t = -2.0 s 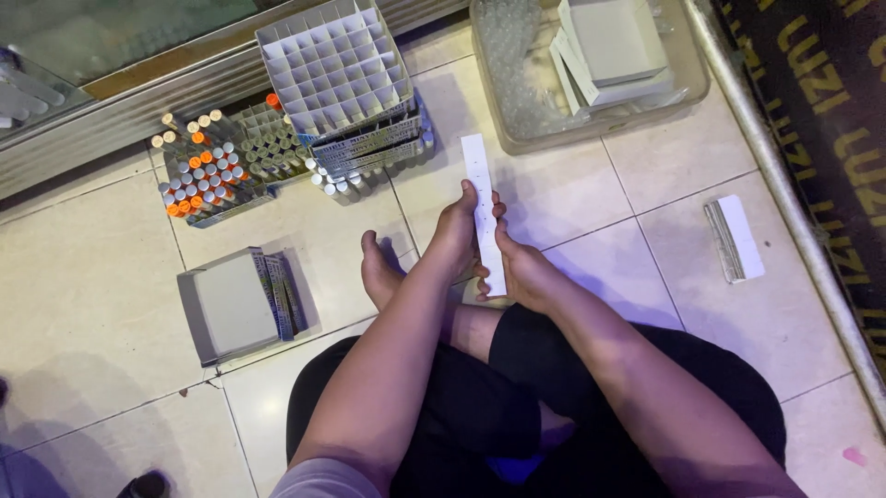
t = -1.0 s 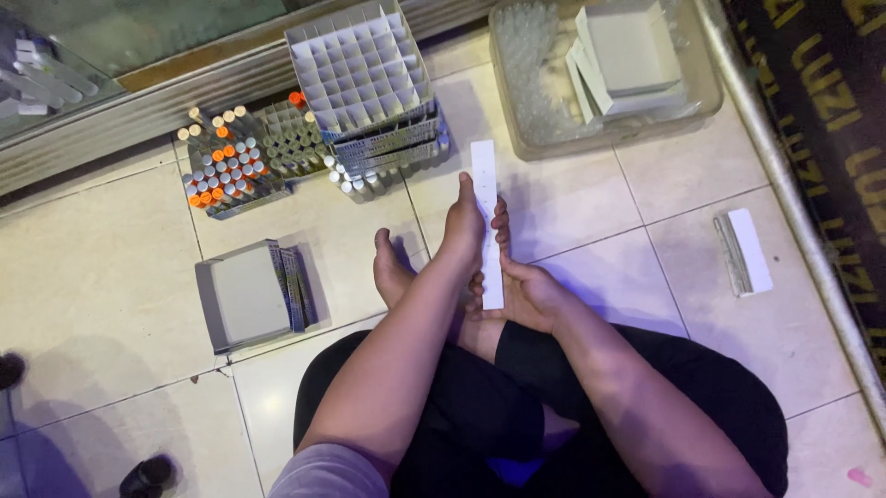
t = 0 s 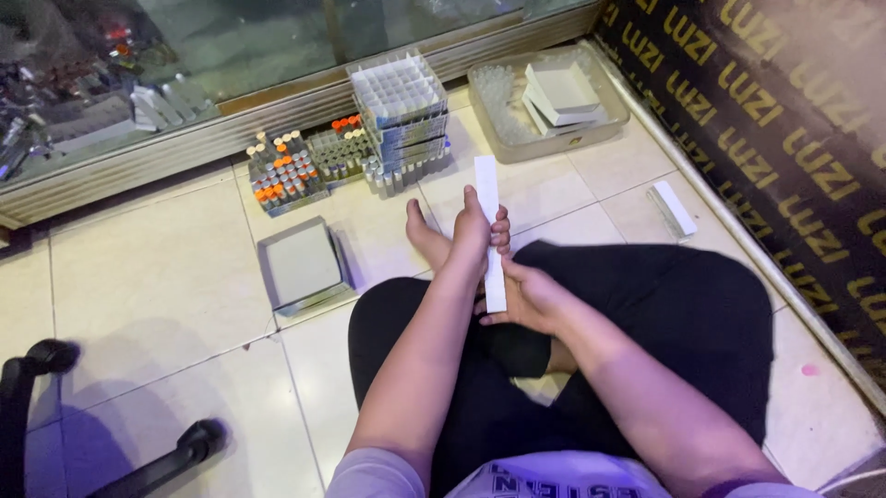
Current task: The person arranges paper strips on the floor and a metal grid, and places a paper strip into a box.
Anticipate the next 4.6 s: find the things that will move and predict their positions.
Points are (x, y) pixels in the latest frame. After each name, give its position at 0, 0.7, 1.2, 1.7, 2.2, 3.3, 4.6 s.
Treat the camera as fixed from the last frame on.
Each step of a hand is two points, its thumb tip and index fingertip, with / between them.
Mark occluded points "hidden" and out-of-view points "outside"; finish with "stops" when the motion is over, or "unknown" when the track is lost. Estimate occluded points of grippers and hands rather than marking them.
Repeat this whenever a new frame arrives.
white collapsible cardboard grid divider: (491, 234) (479, 196) (520, 199) (531, 202) (529, 202) (521, 222) (564, 192)
shallow gray cardboard box: (299, 263) (299, 263) (299, 263) (299, 263) (299, 263) (295, 259) (409, 175)
left hand: (469, 187)/(502, 217) (449, 137)/(491, 180) (497, 152)/(531, 184) (512, 162)/(542, 187) (507, 170)/(541, 193) (334, 270)/(332, 273) (424, 220)/(417, 217)
right hand: (497, 256)/(475, 276) (504, 309)/(531, 329) (524, 309)/(523, 314) (541, 234)/(535, 242) (534, 217)/(528, 225) (529, 227)/(526, 229) (568, 199)/(565, 199)

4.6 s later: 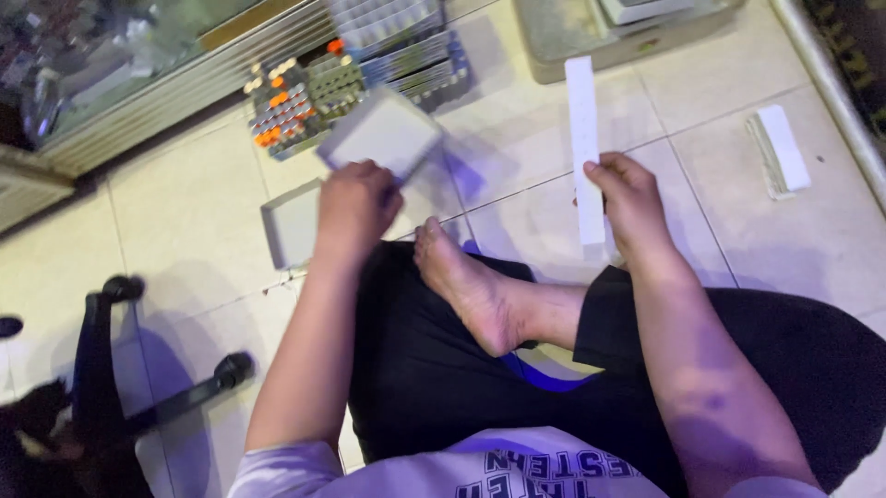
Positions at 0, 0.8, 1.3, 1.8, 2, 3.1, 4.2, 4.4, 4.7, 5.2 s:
white collapsible cardboard grid divider: (586, 155) (585, 157) (573, 159) (562, 173) (561, 175) (557, 180) (555, 186) (554, 185) (561, 184) (565, 186)
shallow gray cardboard box: (381, 138) (572, 165) (565, 166) (566, 171) (568, 169) (560, 176) stops
left hand: (398, 196)/(389, 192) (555, 167)/(543, 169) (565, 159)/(561, 162) (527, 175)/(514, 137) (525, 171)/(518, 123) (525, 174)/(530, 145) (511, 170)/(523, 163) (514, 172)/(525, 161) (541, 185)/(558, 176) (551, 184)/(557, 179)
right hand: (588, 166)/(588, 163) (589, 162)/(586, 166) (572, 175)/(576, 174) (577, 195)/(584, 193) (573, 193)/(578, 191) (573, 198)/(569, 189) (577, 199)/(571, 194) (577, 198)/(572, 193) (573, 197)/(571, 190) (613, 210)/(616, 207)

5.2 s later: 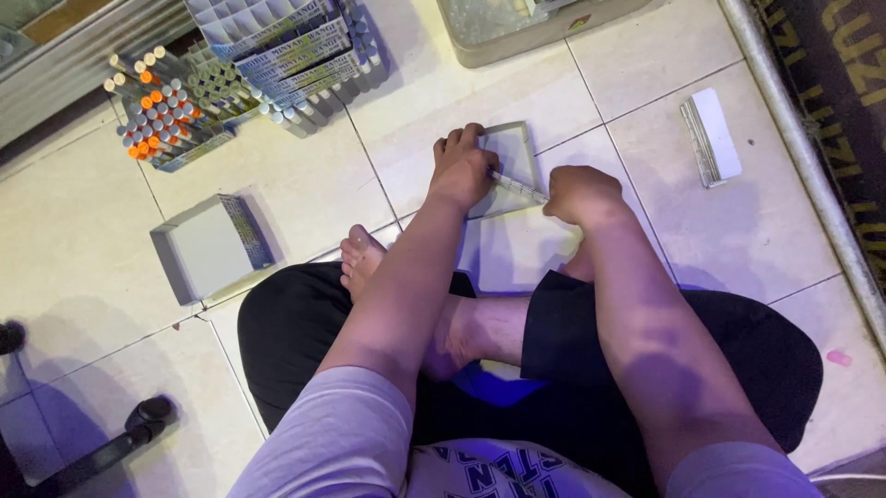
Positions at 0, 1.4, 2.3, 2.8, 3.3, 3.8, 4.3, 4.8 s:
white collapsible cardboard grid divider: (504, 181) (493, 175) (493, 181) (492, 179) (489, 183) (485, 183) (487, 183) (495, 184)
shallow gray cardboard box: (497, 170) (486, 176) (486, 182) (485, 180) (486, 183) (485, 183) (487, 183) (495, 184)
left hand: (489, 178)/(496, 172) (474, 203)/(501, 145) (491, 229)/(498, 152) (490, 229)/(498, 154) (481, 203)/(490, 133) (440, 180)/(437, 157) (455, 189)/(440, 182) (465, 195)/(449, 187)
right hand: (554, 208)/(557, 202) (520, 204)/(532, 180) (526, 205)/(520, 190) (525, 199)/(519, 186) (520, 202)/(529, 194) (521, 213)/(532, 207) (520, 212)/(537, 213) (514, 196)/(543, 193)

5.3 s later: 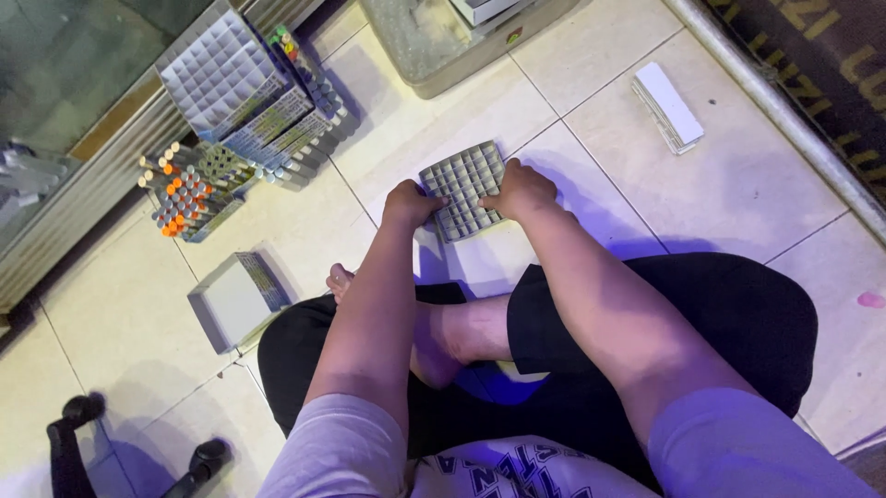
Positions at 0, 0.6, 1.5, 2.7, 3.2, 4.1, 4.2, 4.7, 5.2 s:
white collapsible cardboard grid divider: (467, 191) (469, 184) (387, 152) (200, 34) (422, 118) (449, 165) (449, 163) (458, 169) (377, 108)
shallow gray cardboard box: (467, 191) (469, 184) (389, 155) (205, 39) (424, 120) (450, 165) (450, 164) (459, 169) (379, 111)
left hand: (450, 208)/(429, 203) (445, 205)/(430, 204) (321, 188)/(328, 187) (252, 184)/(281, 186) (313, 182)/(326, 189) (417, 209)/(419, 191) (418, 211)/(420, 192) (417, 201)/(419, 184) (316, 160)/(334, 168)
right hand: (479, 201)/(514, 179) (481, 194)/(519, 181) (429, 158)/(431, 146) (231, 20)/(239, 17) (459, 117)/(464, 107) (392, 157)/(392, 120) (395, 167)/(401, 132) (474, 165)/(492, 158) (391, 96)/(408, 79)

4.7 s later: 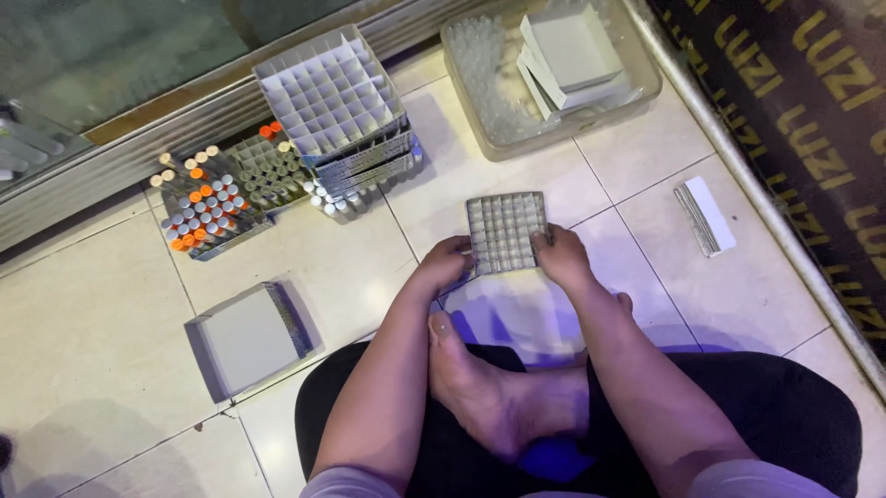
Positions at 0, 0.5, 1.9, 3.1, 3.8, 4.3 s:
white collapsible cardboard grid divider: (507, 232) (485, 170) (315, 58) (330, 76) stops
shallow gray cardboard box: (507, 232) (486, 173) (318, 65) (333, 86) stops
left hand: (478, 260)/(475, 241) (409, 206)/(418, 217) (436, 220)/(430, 232) (441, 230)/(439, 231) (428, 274)/(420, 276) (542, 250)/(538, 250)
right hand: (529, 233)/(541, 228) (535, 169)/(537, 153) (363, 43)/(368, 40) (537, 225)/(537, 221) (563, 320)/(559, 311) (761, 222)/(765, 209)

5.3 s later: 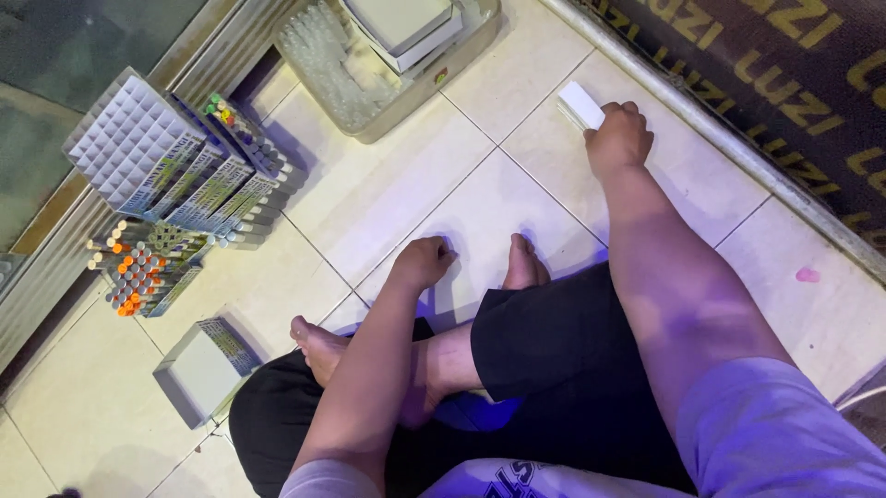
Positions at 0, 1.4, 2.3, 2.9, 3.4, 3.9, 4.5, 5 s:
bundle of white paper strips: (587, 112) (575, 92) (482, 154) (488, 181) (487, 183) (487, 183) (487, 183) (496, 180)
single white slotted paper strip: hidden hidden hidden hidden (491, 170) (425, 179) (415, 207) (421, 209)
left hand: (451, 259)/(444, 258) (444, 261)/(435, 258) (441, 251)/(434, 249) (445, 254)/(437, 249) (443, 254)/(435, 253) (427, 209)/(429, 213) (418, 224)/(421, 226) (419, 226)/(423, 227)
right hand: (593, 132)/(607, 117) (572, 115)/(587, 96) (486, 176)/(503, 150) (490, 208)/(514, 182) (499, 192)/(518, 175) (435, 213)/(454, 189) (494, 216)/(525, 198) (510, 209)/(531, 209)

